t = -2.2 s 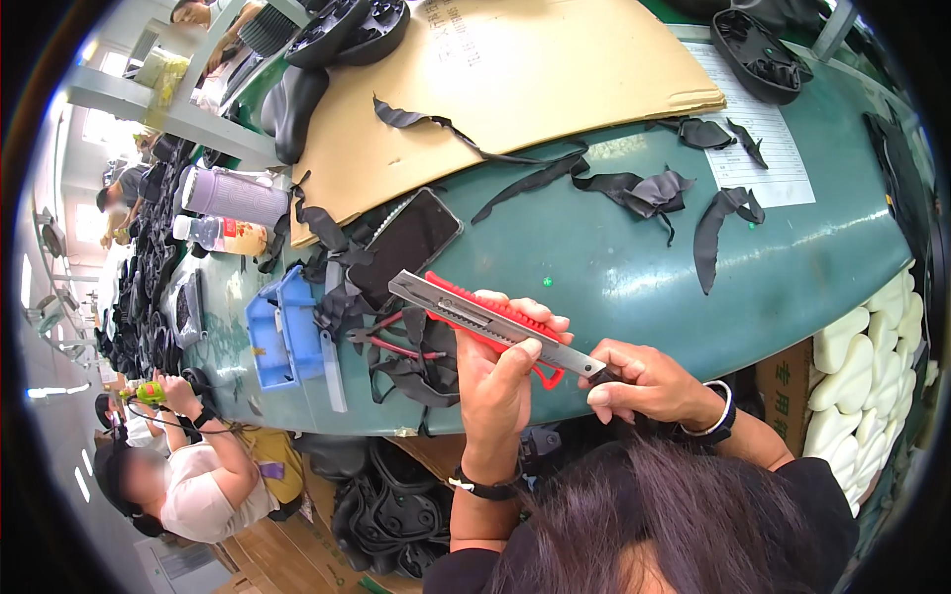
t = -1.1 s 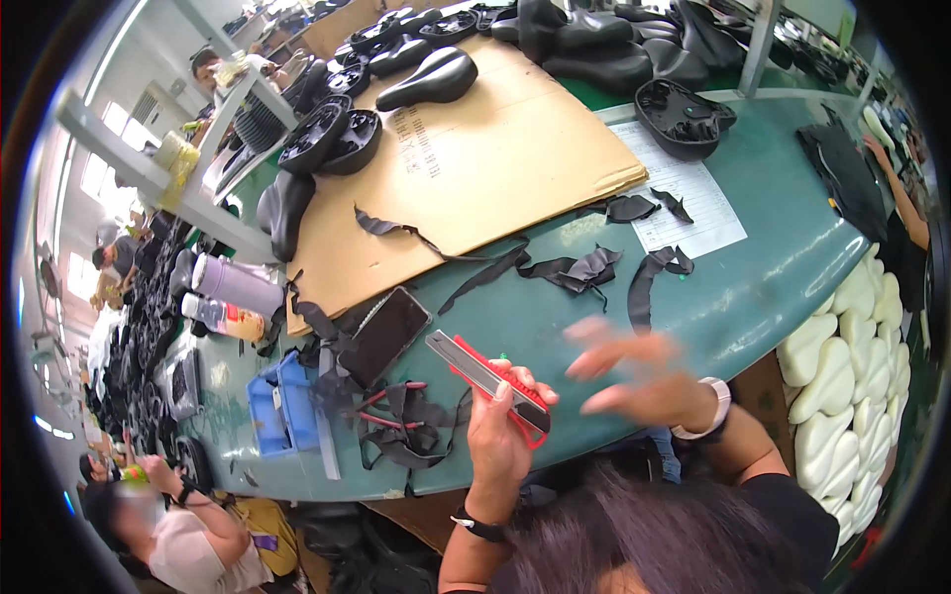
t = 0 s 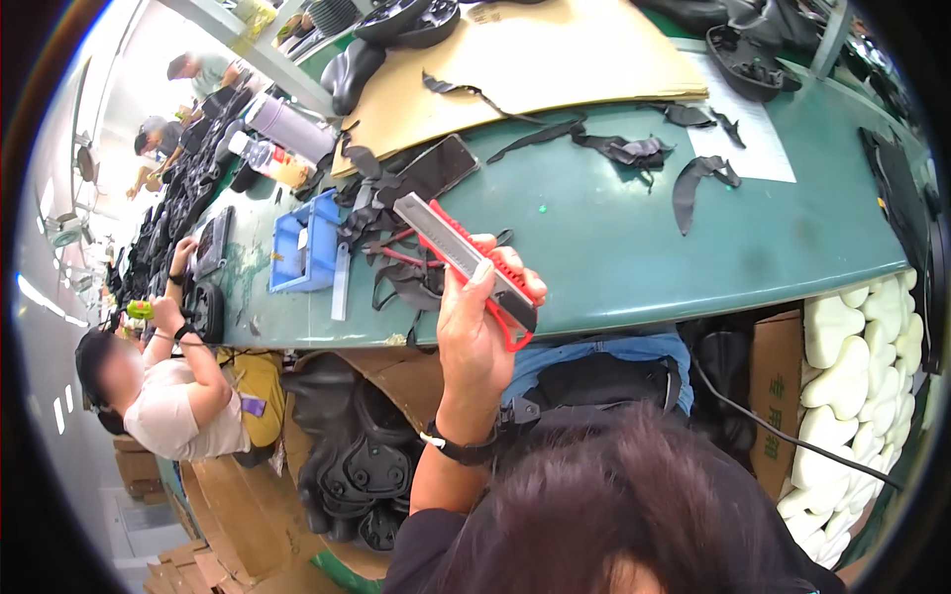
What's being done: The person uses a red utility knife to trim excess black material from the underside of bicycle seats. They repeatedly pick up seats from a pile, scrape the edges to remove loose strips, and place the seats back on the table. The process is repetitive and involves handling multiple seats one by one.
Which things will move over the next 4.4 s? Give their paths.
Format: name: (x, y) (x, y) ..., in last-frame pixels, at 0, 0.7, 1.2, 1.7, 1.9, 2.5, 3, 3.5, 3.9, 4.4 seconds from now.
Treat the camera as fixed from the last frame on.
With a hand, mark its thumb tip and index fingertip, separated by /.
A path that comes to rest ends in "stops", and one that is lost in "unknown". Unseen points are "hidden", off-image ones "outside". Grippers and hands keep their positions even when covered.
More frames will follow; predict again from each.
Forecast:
red utility knife: (468, 267) (471, 244) outside hidden (799, 19) (811, 50) (813, 50) (809, 42) (725, 2) outside
left hand: (481, 269)/(484, 240) (482, 245)/(488, 223) (659, 6)/(664, 16) outside outside outside outside outside (551, 10)/(564, 22) outside

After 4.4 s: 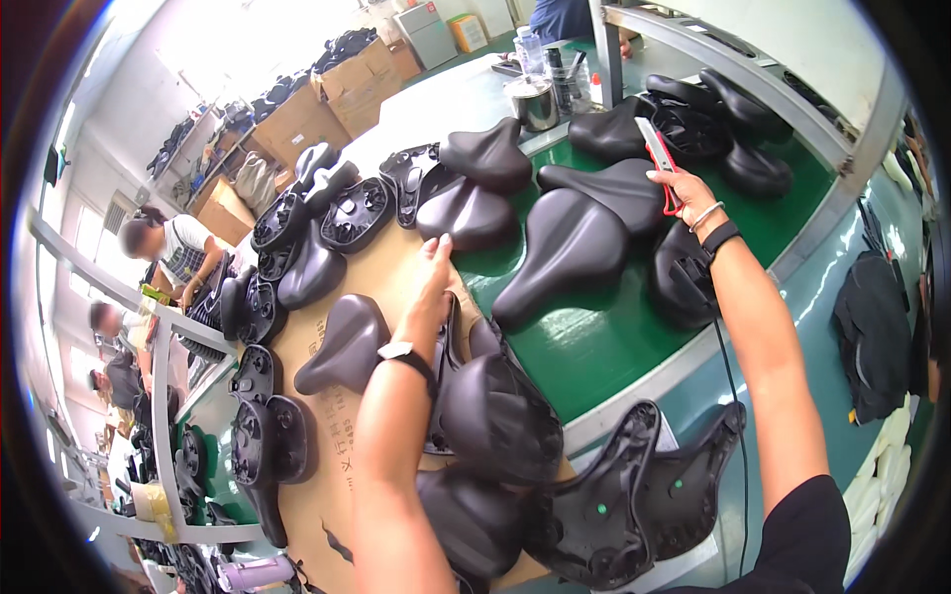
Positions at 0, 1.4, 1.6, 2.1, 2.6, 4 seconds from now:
red utility knife: (660, 160) (614, 147) (637, 154) (626, 414) (674, 578) outside
black bicycle seat: (345, 346) (345, 346) (345, 346) (339, 344) (317, 534) outside
black bicycle seat: hidden (331, 478) (348, 460) stops
wide black bicycle seat: (565, 249) (480, 487) (469, 489) stops
black bicycle seat: (609, 131) (609, 131) (593, 148) (522, 421) (544, 467) hidden
left hand: (450, 231)/(440, 236) (439, 409)/(430, 392) (465, 400)/(449, 388) (377, 366)/(331, 341) (241, 577)/(247, 557) outside
right hand: (656, 171)/(659, 168) (604, 143)/(616, 144) (622, 153)/(628, 147) (640, 434)/(621, 396) outside/(661, 577) outside

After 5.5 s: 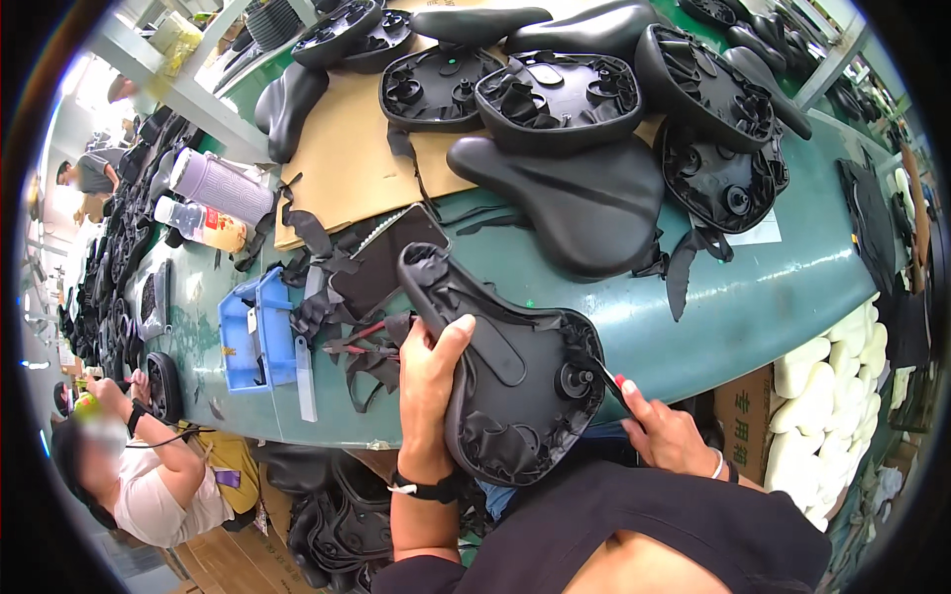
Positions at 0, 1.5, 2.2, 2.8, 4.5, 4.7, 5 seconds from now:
red utility knife: (617, 386) (646, 378) (642, 334) (619, 293) (688, 413) (668, 413) (661, 325)
black bicycle seat: (505, 371) (546, 386) (525, 354) (535, 351) (601, 384) (586, 384) (561, 378)
black trim strip: hidden (481, 352) (546, 292) (435, 315) (327, 337) (250, 389) hidden
left hand: (465, 321)/(466, 313) (421, 323)/(452, 327) (565, 273)/(537, 291) (393, 282)/(457, 265) (221, 380)/(249, 350) (248, 337)/(257, 341) (505, 312)/(483, 310)
right hand: (627, 426)/(626, 379) (659, 410)/(656, 363) (655, 368)/(651, 318) (657, 308)/(625, 284) (681, 452)/(702, 400) (672, 446)/(690, 397) (660, 340)/(671, 303)

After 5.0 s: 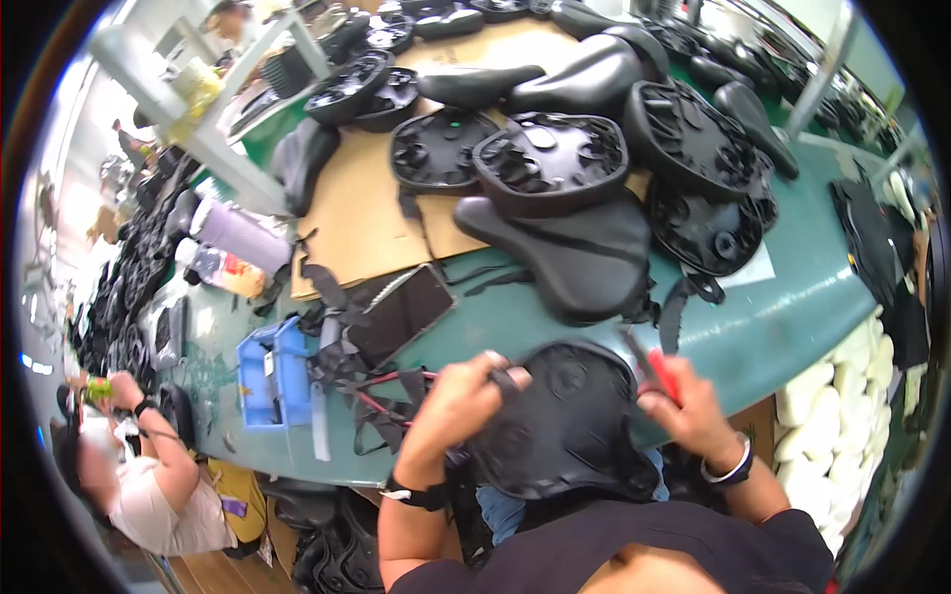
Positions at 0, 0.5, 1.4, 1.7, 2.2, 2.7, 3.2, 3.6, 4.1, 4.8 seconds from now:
red utility knife: (654, 371) (606, 173) (637, 400) (683, 398) (620, 348) (655, 398) (631, 403) (613, 347) (682, 382) (677, 454)
black bicycle seat: (562, 423) (300, 150) stops
black bicycle seat with green sticker: (551, 160) (548, 155) (546, 398) (544, 424) (560, 423) (571, 410) (546, 395) (606, 423) (614, 423) (609, 430)
black trim strip: hidden hidden hidden hidden (610, 376) (557, 347) (538, 311) (552, 457) (396, 342) (495, 268)
left hand: (508, 364)/(489, 363) (528, 438)/(523, 410) (515, 344)/(511, 341) (501, 386)/(494, 371) (610, 381)/(599, 368) (538, 320)/(550, 349) (538, 294)/(529, 302) (533, 430)/(561, 416) (410, 363)/(435, 355) (345, 179)/(385, 205)
right hand: (652, 385)/(663, 350) (600, 198)/(594, 183) (658, 431)/(644, 392) (659, 432)/(673, 384) (627, 392)/(637, 327) (676, 428)/(661, 392) (658, 441)/(644, 400) (652, 337)/(611, 344) (715, 415)/(687, 380) (685, 479)/(695, 437)

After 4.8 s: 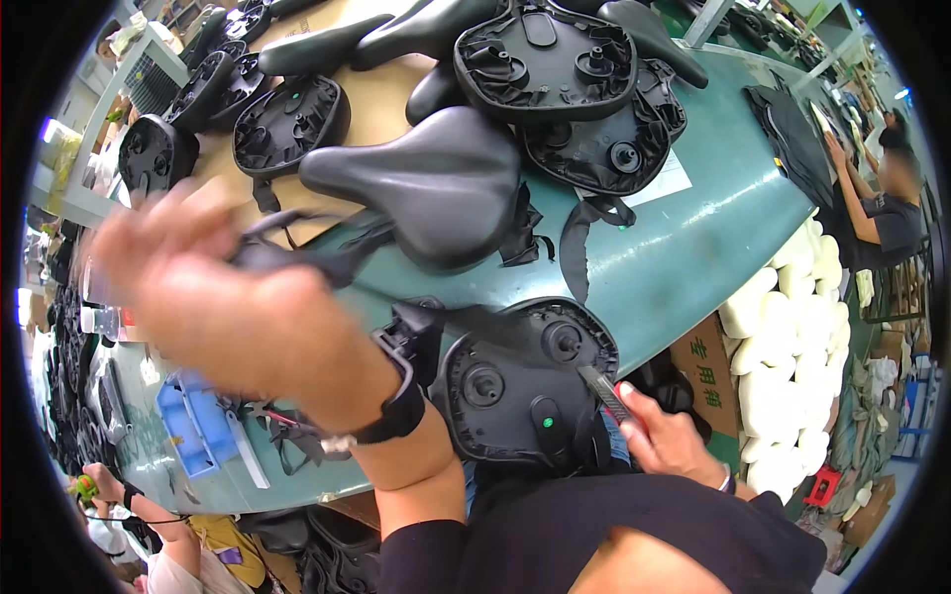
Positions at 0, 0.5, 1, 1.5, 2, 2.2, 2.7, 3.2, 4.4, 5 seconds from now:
red utility knife: (614, 401) (608, 237) (522, 331) (566, 290) (574, 381) (543, 310) (556, 312) (576, 369) (548, 280) (558, 291)
black bicycle seat with green sticker: (529, 389) (423, 330) (204, 90) stops
wide black bicycle seat: (431, 181) (431, 181) (441, 216) (450, 336) (448, 375) (449, 386) (467, 383) (479, 384) (533, 372) (512, 374)
black trim strip: hidden hidden hidden hidden hidden hidden (487, 353) (384, 337) (472, 387) (477, 313)
left hand: (118, 219)/(152, 231) (338, 278)/(353, 276) (349, 288)/(385, 290) (413, 280)/(409, 265) (394, 340)/(390, 322) (397, 366)/(386, 342) (504, 344)/(494, 338) (371, 312)/(388, 348) (470, 439)/(493, 449) (495, 317)/(484, 299)
right hand: (631, 426)/(630, 380) (577, 278)/(577, 233) (528, 316)/(509, 307) (590, 310)/(550, 288) (588, 397)/(586, 349) (551, 336)/(552, 273) (560, 363)/(553, 283) (601, 401)/(586, 356) (585, 279)/(529, 293) (614, 312)/(562, 279)

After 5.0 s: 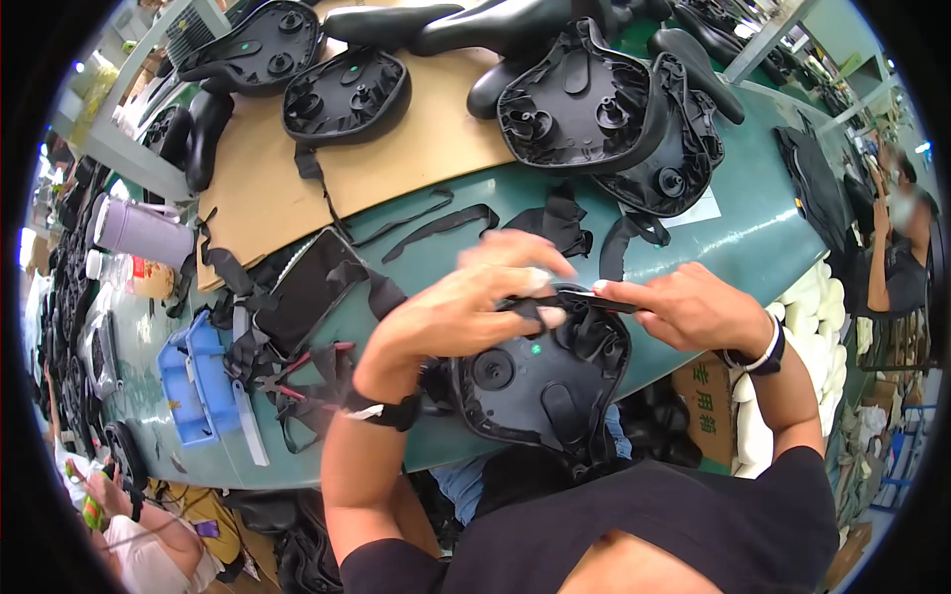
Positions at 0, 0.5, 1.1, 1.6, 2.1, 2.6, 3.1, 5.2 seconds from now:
red utility knife: (597, 298) (624, 405) (656, 191) (384, 93) (601, 336) (597, 345) (627, 272) (638, 310)
wide black bicycle seat: (542, 374) (531, 397) (335, 202) (225, 79) stops
black bicycle seat with green sticker: (346, 97) (346, 97) (346, 97) (334, 88) (493, 340) (508, 350) (499, 390) (568, 368)
black trim strip: (528, 309) (213, 288) hidden hidden hidden hidden hidden hidden
left hand: (546, 314)/(534, 297) (154, 245)/(164, 233) (260, 201)/(291, 202) (306, 207)/(320, 202) (449, 280)/(449, 273) (468, 285)/(454, 280) (433, 364)/(395, 344) (482, 315)/(469, 294)
right hand: (646, 324)/(604, 288) (630, 440)/(631, 385) (605, 233)/(614, 181) (369, 115)/(378, 101) (603, 355)/(597, 319) (623, 380)/(608, 340) (616, 309)/(635, 247) (671, 342)/(644, 309)

